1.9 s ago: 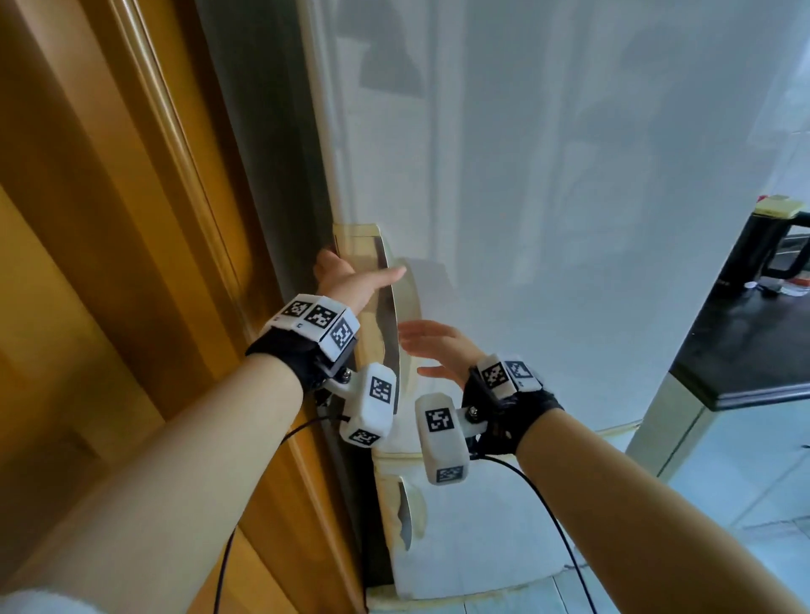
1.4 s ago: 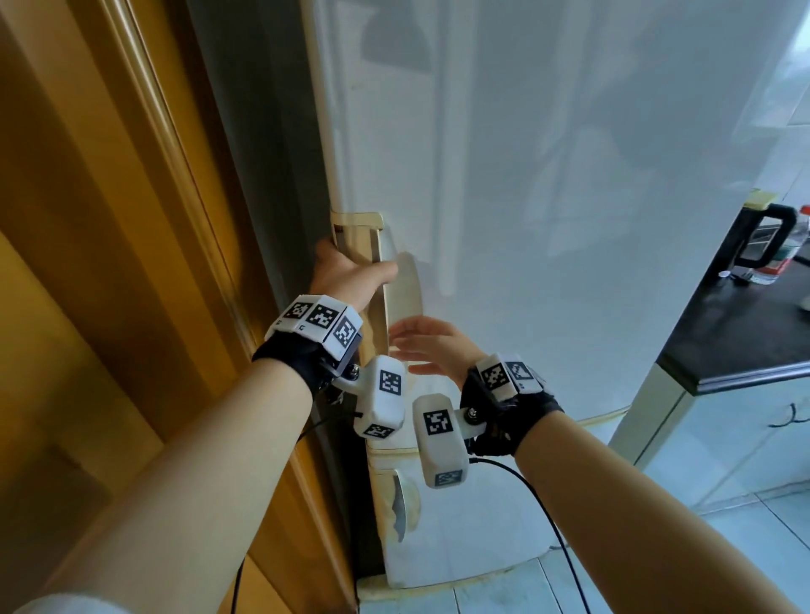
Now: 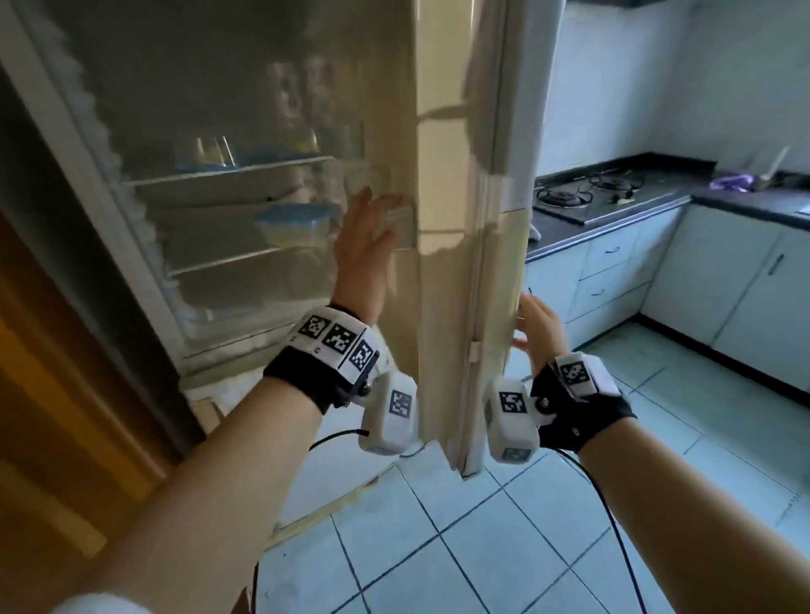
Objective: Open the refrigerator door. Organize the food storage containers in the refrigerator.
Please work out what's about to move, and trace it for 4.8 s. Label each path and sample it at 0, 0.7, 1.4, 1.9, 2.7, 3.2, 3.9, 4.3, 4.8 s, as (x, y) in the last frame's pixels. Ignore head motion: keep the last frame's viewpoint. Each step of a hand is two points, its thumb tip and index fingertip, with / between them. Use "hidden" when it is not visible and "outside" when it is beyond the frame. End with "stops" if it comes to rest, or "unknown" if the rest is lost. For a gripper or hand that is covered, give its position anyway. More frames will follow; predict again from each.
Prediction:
white refrigerator door: (462, 234) (461, 209) stops
clear blue-lidded container with yellow food: (209, 152) (209, 152) (209, 152) (209, 152) (195, 137) (182, 123) (173, 144) stops
left hand: (404, 226)/(408, 197) (446, 237)/(443, 208) (177, 137)/(183, 138) (193, 124)/(184, 110) (211, 146)/(175, 123) (201, 137)/(151, 85) (165, 151)/(146, 139) (153, 154)/(132, 137) (256, 114)/(251, 95)
right hand: (513, 291)/(500, 299) (508, 301)/(493, 297) (260, 184)/(253, 181) (242, 164)/(240, 170) (224, 143)/(226, 138) (195, 116)/(178, 109) (203, 151)/(184, 130) (199, 156)/(180, 128) (281, 132)/(294, 111)

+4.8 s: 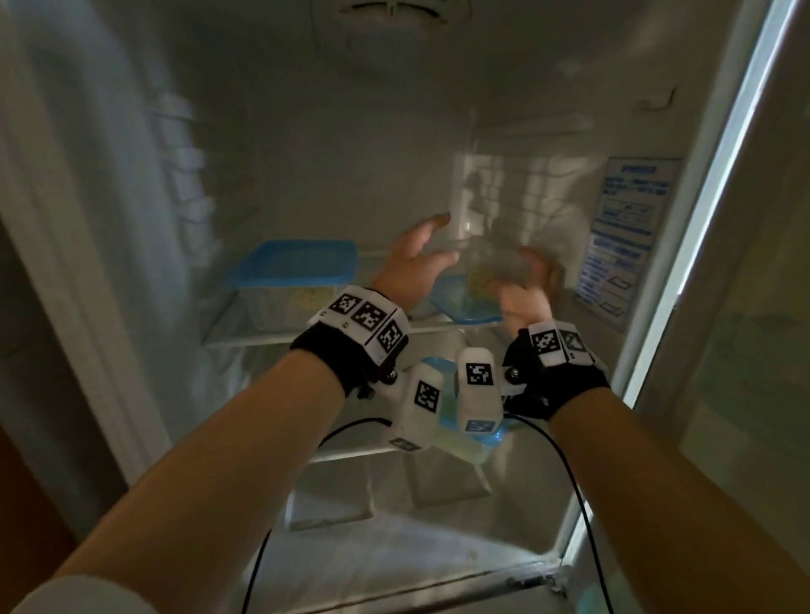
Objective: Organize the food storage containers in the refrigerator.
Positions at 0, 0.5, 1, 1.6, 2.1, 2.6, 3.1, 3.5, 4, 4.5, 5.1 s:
clear blue-lidded container with yellow food: (294, 284) (294, 284) (294, 284) (294, 284) (294, 284) (294, 284) (294, 284) (294, 284) (294, 284) (299, 287) (326, 417)
clear blue-lidded container with yellow food: (478, 281) (476, 287) (464, 256) (450, 242) (420, 385) (334, 420) (307, 402) (298, 404) (295, 436) stops
left hand: (455, 254)/(449, 216) (470, 266)/(445, 246) (440, 271)/(437, 256) (452, 252)/(456, 252) (372, 398)/(400, 384) (294, 423)/(299, 421) (268, 403)/(270, 405) (268, 412)/(258, 423) (259, 254)/(259, 240) (243, 267)/(250, 272) (246, 390)/(257, 389)
right hand: (482, 279)/(509, 241) (492, 292)/(507, 272) (480, 242)/(482, 242) (452, 269)/(452, 246) (453, 350)/(452, 308) (364, 412)/(374, 378) (345, 420)/(338, 391) (336, 416)/(336, 382) (365, 272)/(358, 258) (330, 257)/(326, 287) (400, 358)/(377, 372)

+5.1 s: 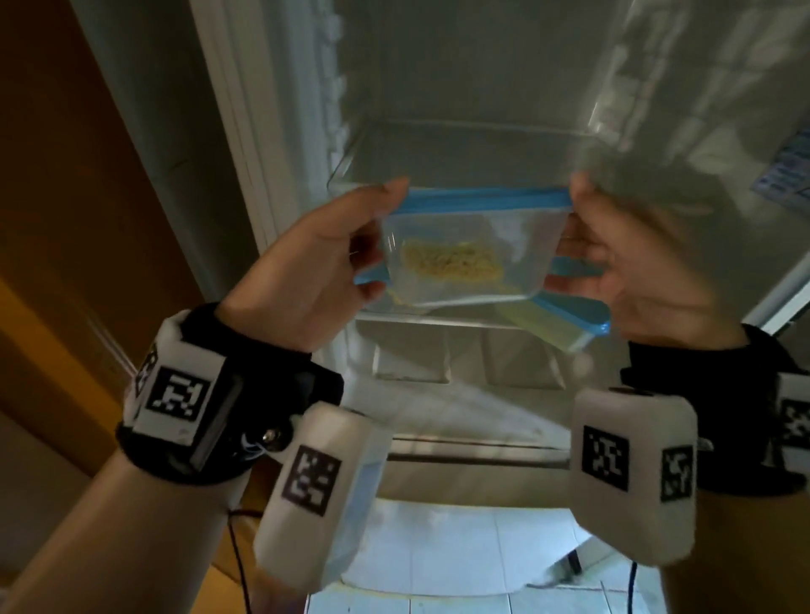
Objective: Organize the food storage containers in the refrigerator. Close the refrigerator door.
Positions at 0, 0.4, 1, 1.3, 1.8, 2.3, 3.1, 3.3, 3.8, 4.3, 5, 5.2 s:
white refrigerator door: (729, 462) (729, 462) (729, 462) (729, 462) (729, 462) (729, 462) (729, 462) (729, 462) (729, 462) (729, 462) outside outside
clear blue-lidded container with yellow food: (472, 247) (429, 250) (408, 237) (406, 237) (406, 237) (406, 237) (406, 237) (406, 237) (406, 237) (406, 237) hidden hidden
pale green blue-lidded container: (559, 319) (559, 319) (559, 319) (559, 319) (570, 291) (554, 281) (490, 267) (490, 268) stops
left hand: (407, 200)/(404, 212) (394, 228)/(385, 232) (367, 235)/(372, 238) (385, 269)/(387, 262) (530, 309)/(536, 307) (499, 298)/(508, 290) (383, 280)/(397, 293) (386, 280)/(397, 292) (426, 311)/(440, 314) (609, 491)/(645, 505) unknown
right hand: (578, 184)/(536, 207) (491, 230)/(490, 229) (450, 237)/(450, 224) (489, 242)/(494, 221) (617, 297)/(635, 288) (582, 302)/(602, 285) (507, 280)/(527, 262) (509, 280)/(530, 262) (538, 319)/(551, 306) (741, 556)/(743, 537) unknown

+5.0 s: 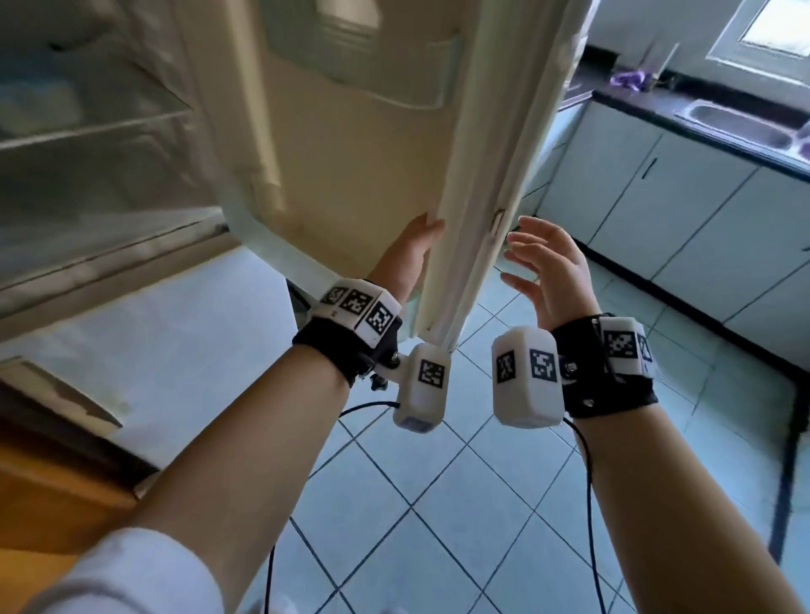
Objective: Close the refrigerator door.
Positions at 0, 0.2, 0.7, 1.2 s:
white refrigerator door: (386, 146) (385, 147) (71, 163) outside
left hand: (447, 218)/(448, 215) (415, 220)/(430, 243) outside/(14, 272) outside
right hand: (513, 247)/(511, 220) (512, 215)/(506, 191) (117, 211)/(119, 147) outside

